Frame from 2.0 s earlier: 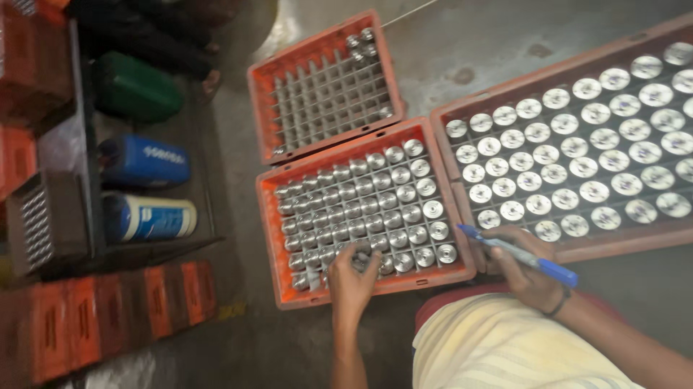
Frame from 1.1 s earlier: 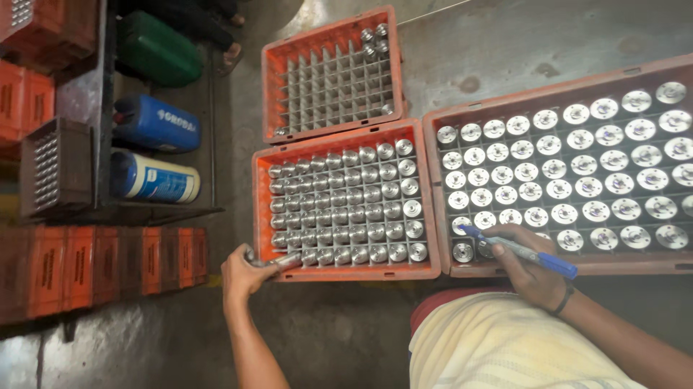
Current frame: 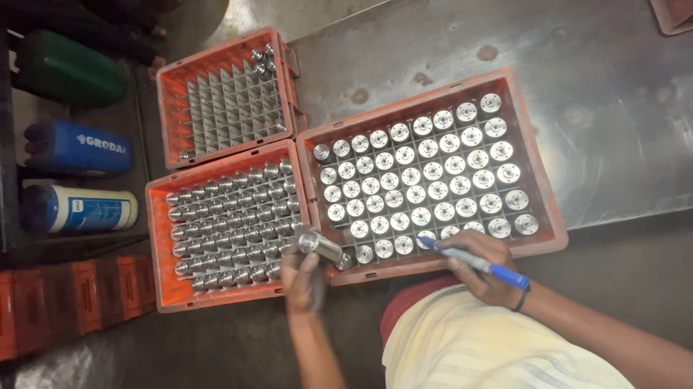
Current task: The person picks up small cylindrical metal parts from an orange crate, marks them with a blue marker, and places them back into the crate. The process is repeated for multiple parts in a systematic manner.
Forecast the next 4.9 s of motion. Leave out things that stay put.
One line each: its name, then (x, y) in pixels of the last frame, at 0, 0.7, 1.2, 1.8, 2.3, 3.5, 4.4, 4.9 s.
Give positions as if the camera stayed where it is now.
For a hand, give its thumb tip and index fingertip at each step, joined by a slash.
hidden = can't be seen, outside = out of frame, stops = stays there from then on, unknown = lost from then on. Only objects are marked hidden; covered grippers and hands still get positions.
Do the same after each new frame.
blue marker pen: (476, 263) (434, 286) (442, 274) (434, 284) (434, 286) (436, 290) (464, 264) (451, 276)
cylindrical metal part: (319, 246) (365, 252) (335, 234) (341, 235) stops
cylindrical metal part: (360, 229) hidden hidden (376, 243) (377, 245) (358, 229) stops
left hand: (317, 254)/(315, 234) (360, 242)/(363, 229) (355, 237)/(341, 226) (360, 229)/(379, 220) (369, 230)/(374, 223) (366, 214)/(381, 208) (404, 233)/(380, 222) (388, 208)/(402, 210)
right hand: (450, 258)/(443, 245) (412, 283)/(404, 272) (420, 271)/(413, 258) (412, 282)/(408, 269) (412, 283)/(407, 271) (417, 284)/(413, 271) (443, 257)/(439, 243) (428, 269)/(427, 257)

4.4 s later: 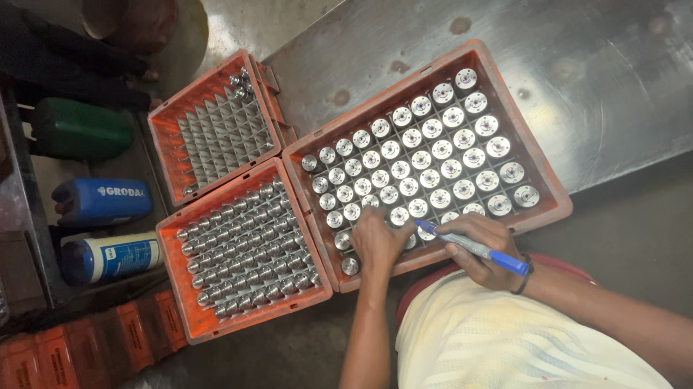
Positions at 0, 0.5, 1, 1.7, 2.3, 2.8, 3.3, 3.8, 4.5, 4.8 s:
blue marker pen: (473, 247) (462, 262) (464, 273) (501, 239) (477, 271) (484, 263) (511, 245) (520, 239) (488, 264) (503, 257)
cylindrical metal part: hidden hidden hidden (344, 192) (403, 206) (419, 215) (423, 215) hidden hidden hidden
cylindrical metal part: hidden hidden hidden hidden hidden hidden hidden (414, 199) (430, 210) (426, 201)
left hand: (411, 225)/(386, 218) (390, 203)/(405, 203) (392, 208)/(403, 208) (375, 187)/(366, 191) (381, 187)/(408, 184) (417, 201)/(415, 195) (436, 227)/(420, 205) (440, 207)/(417, 204) (425, 188)/(430, 188) (435, 196)/(431, 190)
right hand: (451, 244)/(444, 230) (438, 259)/(434, 247) (445, 273)/(437, 260) (474, 231)/(469, 219) (458, 266)/(454, 250) (459, 258)/(455, 245) (486, 237)/(479, 223) (496, 232)/(489, 217) (467, 259)/(463, 245) (478, 252)/(474, 238)

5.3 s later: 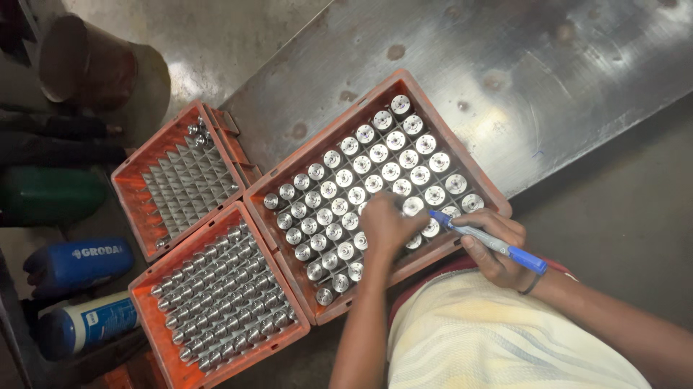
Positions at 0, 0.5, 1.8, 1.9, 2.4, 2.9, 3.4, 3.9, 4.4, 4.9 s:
blue marker pen: (488, 241) (452, 274) (469, 279) (467, 263) (472, 268) (490, 257) (459, 263) (460, 279) (473, 258) (446, 265)
cylindrical metal part: hidden (402, 216) hidden hidden hidden (411, 238) stops
cylindrical metal part: (430, 227) (430, 227) (399, 219) (405, 221) (410, 224) (430, 227) stops
cylindrical metal part: hidden hidden hidden hidden hidden hidden (394, 230) (396, 236) (394, 249) (394, 249)
left hand: (425, 214)/(403, 210) (384, 198)/(411, 197) (379, 203)/(404, 197) (386, 202)/(410, 200) (399, 206)/(408, 201) (420, 241)/(398, 235) (376, 212)/(402, 211) (391, 215)/(399, 213) (405, 256)/(383, 252) (364, 219)/(386, 214)
right hand: (466, 235)/(459, 222) (433, 271)/(427, 258) (445, 273)/(442, 259) (441, 259)/(437, 245) (447, 265)/(443, 253) (466, 252)/(459, 236) (436, 261)/(429, 246) (437, 278)/(431, 266) (450, 256)/(442, 241) (421, 265)/(414, 250)

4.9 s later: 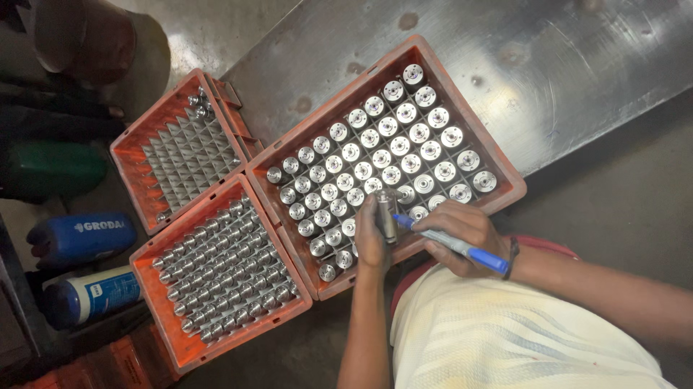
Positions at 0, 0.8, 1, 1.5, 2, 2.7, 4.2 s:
blue marker pen: (453, 243) (468, 241) (466, 240) (441, 251) (441, 271) (449, 244) (433, 248)
cylindrical metal part: (387, 217) (378, 238) (378, 238) (378, 238) (378, 238) (378, 238) hidden
cylindrical metal part: hidden hidden hidden (377, 225) (376, 233) hidden (362, 248)
left hand: (369, 196)/(392, 192) (367, 227)/(366, 222) (392, 246)/(369, 240) (357, 208)/(384, 204) (367, 214)/(378, 210) (360, 249)/(354, 233) (349, 266)/(331, 257)
right hand: (427, 243)/(421, 228) (442, 240)/(437, 224) (440, 238)/(435, 223) (417, 252)/(412, 239) (422, 274)/(414, 262) (421, 244)/(413, 231) (412, 252)/(403, 240)

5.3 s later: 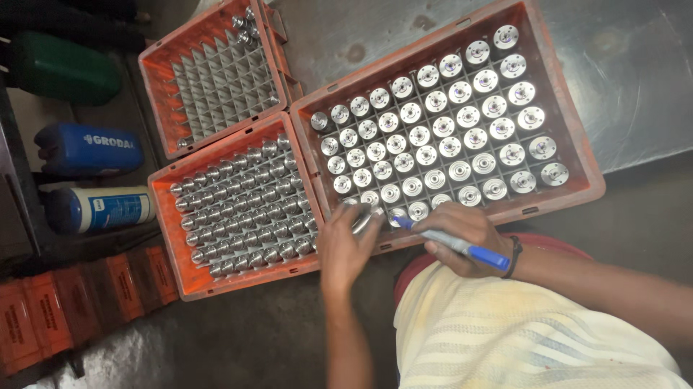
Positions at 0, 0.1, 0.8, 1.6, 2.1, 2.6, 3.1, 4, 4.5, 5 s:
blue marker pen: (452, 242) (453, 241) (469, 227) (438, 261) (455, 234) (465, 225) (450, 256) (455, 233) (469, 222) (460, 232)
cylindrical metal part: (350, 207) (350, 207) (350, 207) (350, 207) (350, 207) (351, 204) (357, 207) (345, 189) (350, 207) (350, 207)
cylindrical metal part: (364, 221) (353, 226) (332, 229) (372, 222) (353, 234) stops
cylindrical metal part: (343, 185) (343, 185) (343, 185) (343, 185) (343, 185) (343, 185) hidden hidden (346, 183) (390, 198)
left hand: (370, 213)/(365, 206) (356, 219)/(356, 213) (306, 229)/(317, 203) (356, 207)/(369, 198) (362, 231)/(347, 227) (359, 201)/(334, 186) (335, 190)/(358, 181) (356, 198)/(336, 184) (348, 183)/(334, 170) (372, 184)/(388, 175)
right hand: (428, 245)/(420, 232) (430, 240)/(423, 226) (442, 223)/(437, 212) (417, 265)/(409, 253) (433, 235)/(426, 222) (441, 227)/(433, 214) (428, 253)/(422, 240) (434, 232)/(426, 218) (446, 220)/(437, 206) (437, 232)/(430, 217)

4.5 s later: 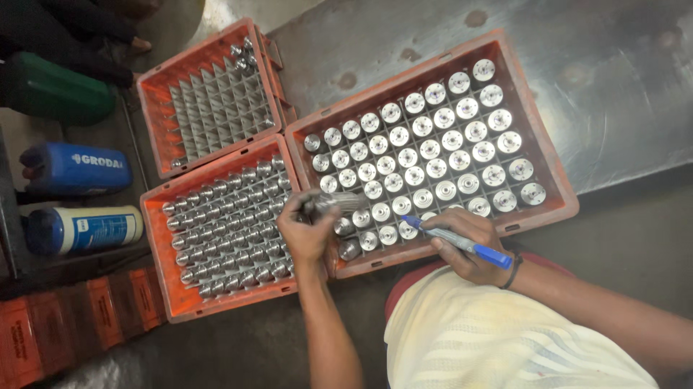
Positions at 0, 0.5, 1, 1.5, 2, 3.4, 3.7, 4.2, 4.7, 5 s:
blue marker pen: (457, 240) (449, 249) (451, 247) (464, 238) (458, 245) (454, 249) (461, 248) (476, 233) (463, 249) (477, 242)
cylindrical metal part: (338, 202) (381, 217) (350, 204) (342, 204) (333, 204) stops
cylindrical metal part: hidden hidden hidden (357, 193) (393, 210) (349, 199) stops
cylindrical metal part: (372, 190) (372, 190) (372, 190) hidden hidden (396, 203) (397, 205) (384, 200) (373, 195) (366, 193)
cylindrical metal part: (393, 183) (393, 183) (393, 183) (393, 183) hidden hidden hidden hidden (406, 187) (413, 197)
left hand: (340, 203)/(327, 190) (363, 203)/(379, 195) (359, 204)/(338, 193) (360, 202)/(354, 183) (375, 196)/(390, 187) (375, 180)/(402, 181) (397, 192)/(398, 180) (408, 194)/(387, 179) (388, 171)/(410, 171) (394, 177)/(415, 179)
right hand: (435, 238)/(426, 224) (426, 249)/(419, 235) (430, 247)/(424, 231) (441, 235)/(434, 221) (434, 241)/(429, 228) (433, 248)/(429, 236) (438, 243)/(436, 231) (452, 228)/(447, 213) (443, 244)/(439, 230) (454, 235)/(450, 221)

